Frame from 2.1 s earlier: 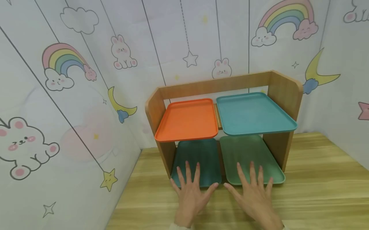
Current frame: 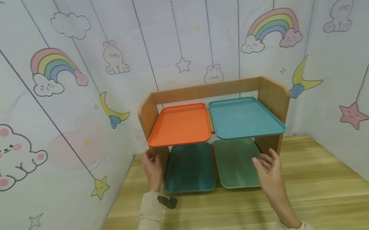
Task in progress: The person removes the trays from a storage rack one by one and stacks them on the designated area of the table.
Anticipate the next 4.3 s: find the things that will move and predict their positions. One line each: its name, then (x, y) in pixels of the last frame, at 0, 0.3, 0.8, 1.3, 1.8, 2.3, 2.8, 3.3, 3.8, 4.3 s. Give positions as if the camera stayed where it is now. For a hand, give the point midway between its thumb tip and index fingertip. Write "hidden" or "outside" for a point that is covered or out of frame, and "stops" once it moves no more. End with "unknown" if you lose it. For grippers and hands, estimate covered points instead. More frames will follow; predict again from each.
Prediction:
right hand: (259, 151) (266, 146) (275, 138) (275, 130) (273, 127) (274, 127) (278, 131) (282, 132) stops

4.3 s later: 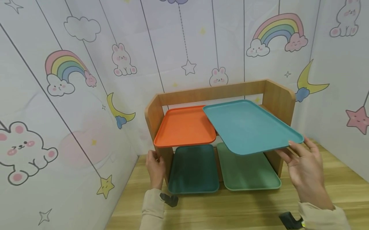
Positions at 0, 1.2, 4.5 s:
light blue tray: (249, 125) (242, 133) hidden

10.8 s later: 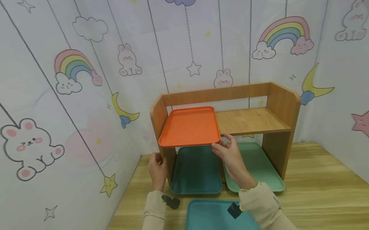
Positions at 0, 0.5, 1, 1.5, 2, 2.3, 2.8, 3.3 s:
orange tray: (191, 126) (191, 126) (191, 126) (195, 130) (198, 132) (201, 131) (206, 134) (211, 137)
right hand: (214, 138) (211, 135) (212, 135) (220, 138) (227, 141) (233, 140) (241, 141) (251, 145)

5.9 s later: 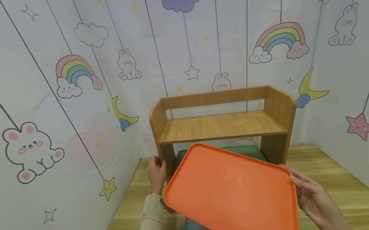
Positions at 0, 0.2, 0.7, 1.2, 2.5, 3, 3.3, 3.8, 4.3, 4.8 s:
orange tray: hidden (235, 194) (239, 205) hidden (234, 218) (233, 219) stops

